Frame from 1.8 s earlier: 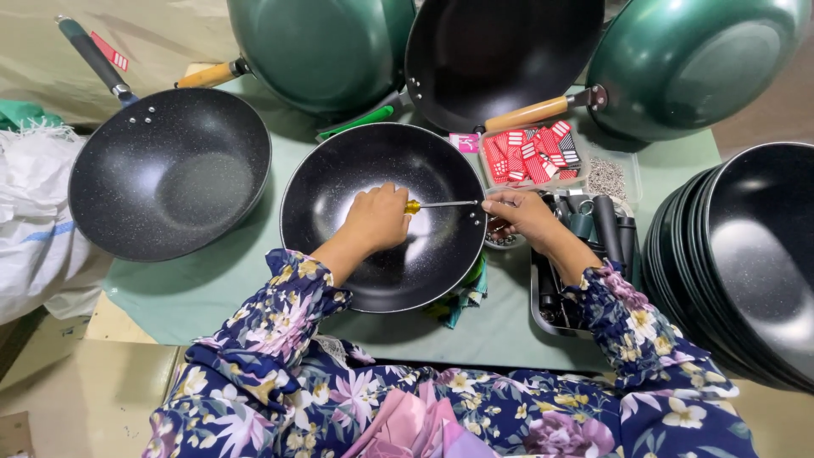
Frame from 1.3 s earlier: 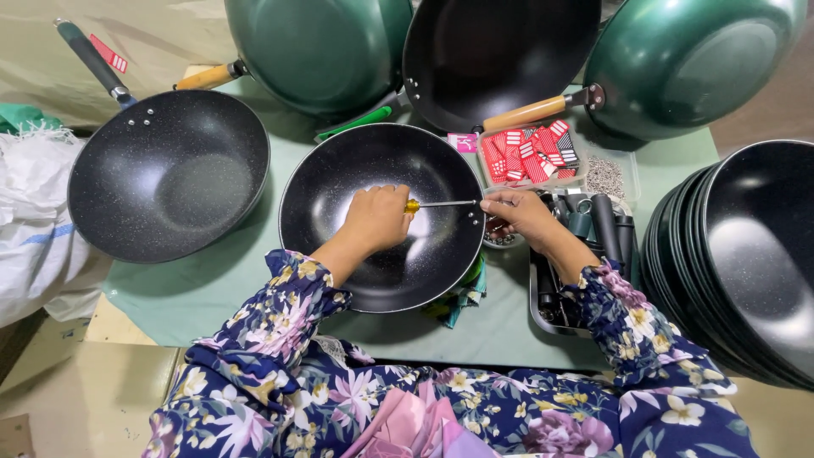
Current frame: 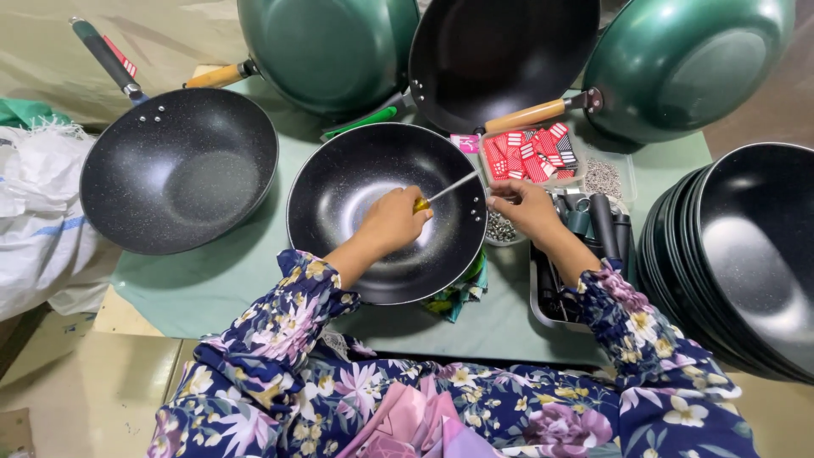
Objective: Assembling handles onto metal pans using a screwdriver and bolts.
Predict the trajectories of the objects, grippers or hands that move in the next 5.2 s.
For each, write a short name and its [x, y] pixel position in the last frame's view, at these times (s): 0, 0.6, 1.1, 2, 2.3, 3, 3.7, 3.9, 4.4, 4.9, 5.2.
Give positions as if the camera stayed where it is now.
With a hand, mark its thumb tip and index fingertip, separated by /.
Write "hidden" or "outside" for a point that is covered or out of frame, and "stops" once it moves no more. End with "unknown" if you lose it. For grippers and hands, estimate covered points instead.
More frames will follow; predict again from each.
yellow-handled screwdriver: [425, 202] [490, 255] [499, 309] [505, 283] [502, 289] stops
black cylindrical pan handle: [604, 228] [604, 228] [604, 228] [602, 204] [598, 204] [601, 203] [613, 148] [596, 130] [543, 116] [536, 115] [502, 112]
left hand: [428, 212]/[417, 206] [497, 262]/[484, 253] [511, 316]/[486, 304] [507, 292]/[495, 275] [541, 264]/[533, 257] [595, 192]/[597, 210] [594, 128]/[604, 151] [575, 121]/[578, 102] [526, 135]/[534, 97] [519, 136]/[522, 104] [501, 121]/[491, 96]
right hand: [488, 202]/[491, 186] [525, 227]/[523, 222] [506, 275]/[502, 273] [593, 204]/[601, 194] [589, 207]/[599, 193] [590, 204]/[596, 193] [602, 150]/[616, 129] [584, 129]/[610, 96] [531, 134]/[550, 102] [521, 132]/[557, 96] [536, 103]/[540, 97]

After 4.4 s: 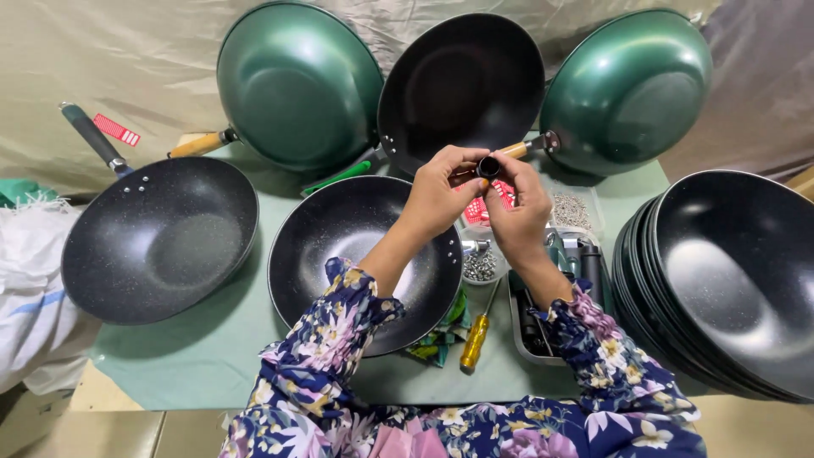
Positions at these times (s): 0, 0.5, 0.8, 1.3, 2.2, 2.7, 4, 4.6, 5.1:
black cylindrical pan handle: [488, 169] [482, 169] [455, 165] [455, 177] [473, 194] [470, 213] [457, 181] [489, 190] [488, 201]
left hand: [484, 182]/[486, 149] [477, 183]/[476, 155] [460, 171]/[450, 149] [478, 188]/[466, 167] [480, 216]/[481, 188] [475, 246]/[479, 209] [433, 160]/[435, 188] [494, 212]/[497, 184] [495, 222]/[500, 192]
right hand: [487, 181]/[499, 153] [479, 180]/[506, 146] [493, 151]/[497, 144] [447, 190]/[457, 176] [461, 206]/[471, 190] [456, 215]/[462, 196] [495, 164]/[495, 182] [487, 181]/[477, 199] [477, 197]/[475, 198]

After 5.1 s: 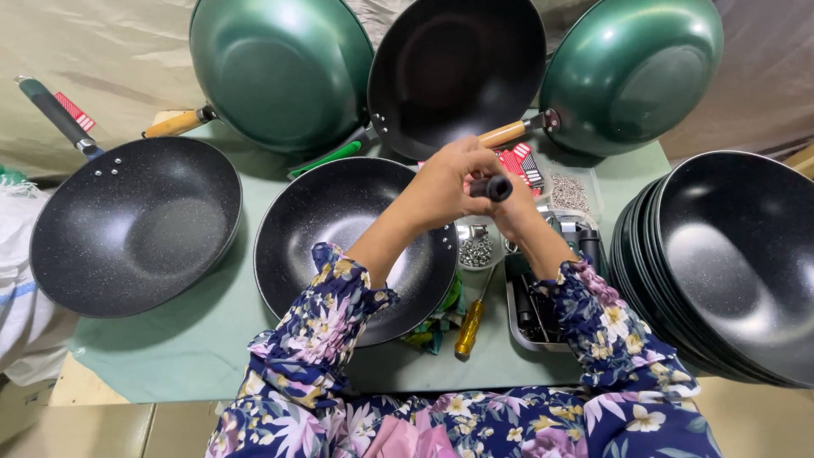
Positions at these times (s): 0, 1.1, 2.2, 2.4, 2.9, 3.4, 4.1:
black cylindrical pan handle: [491, 188] [499, 174] [518, 220] [518, 220] [524, 221] [525, 214] [522, 205]
left hand: [495, 208]/[501, 177] [484, 213]/[485, 199] [480, 244]/[474, 225] [481, 244]/[474, 226] [482, 242]/[475, 226] [480, 239]/[475, 225] [477, 231]/[472, 217]
right hand: [475, 180]/[472, 181] [469, 163]/[511, 126] [533, 232]/[524, 210] [531, 232]/[524, 211] [533, 235]/[526, 215] [531, 226]/[522, 206] [524, 219]/[522, 194]

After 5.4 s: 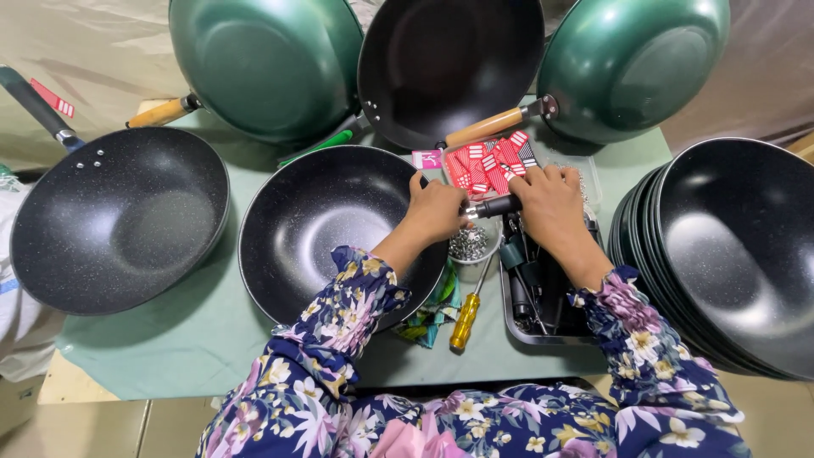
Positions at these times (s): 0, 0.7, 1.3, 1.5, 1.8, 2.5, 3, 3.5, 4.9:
right hand: [530, 203]/[519, 191] [533, 209]/[518, 193] [525, 220]/[512, 200] [526, 222]/[512, 200] [527, 221]/[512, 200] [526, 220]/[512, 201] [521, 219]/[510, 199] [514, 218]/[505, 196] [521, 219]/[509, 197]

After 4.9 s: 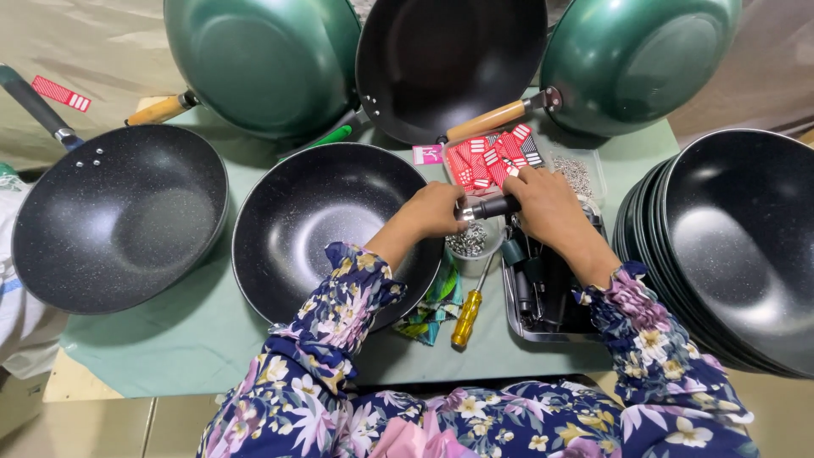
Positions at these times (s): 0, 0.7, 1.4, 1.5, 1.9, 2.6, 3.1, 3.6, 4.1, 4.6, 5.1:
black cylindrical pan handle: [511, 204] [502, 195] stops
right hand: [524, 213]/[511, 191] [517, 204]/[507, 185] [508, 203]/[499, 184] [507, 204]/[498, 183] [507, 201]/[499, 181] [513, 198]/[506, 179] [512, 199]/[504, 183] [509, 209]/[497, 187] [506, 205]/[494, 183] [507, 202]/[498, 181] [511, 199]/[502, 183]

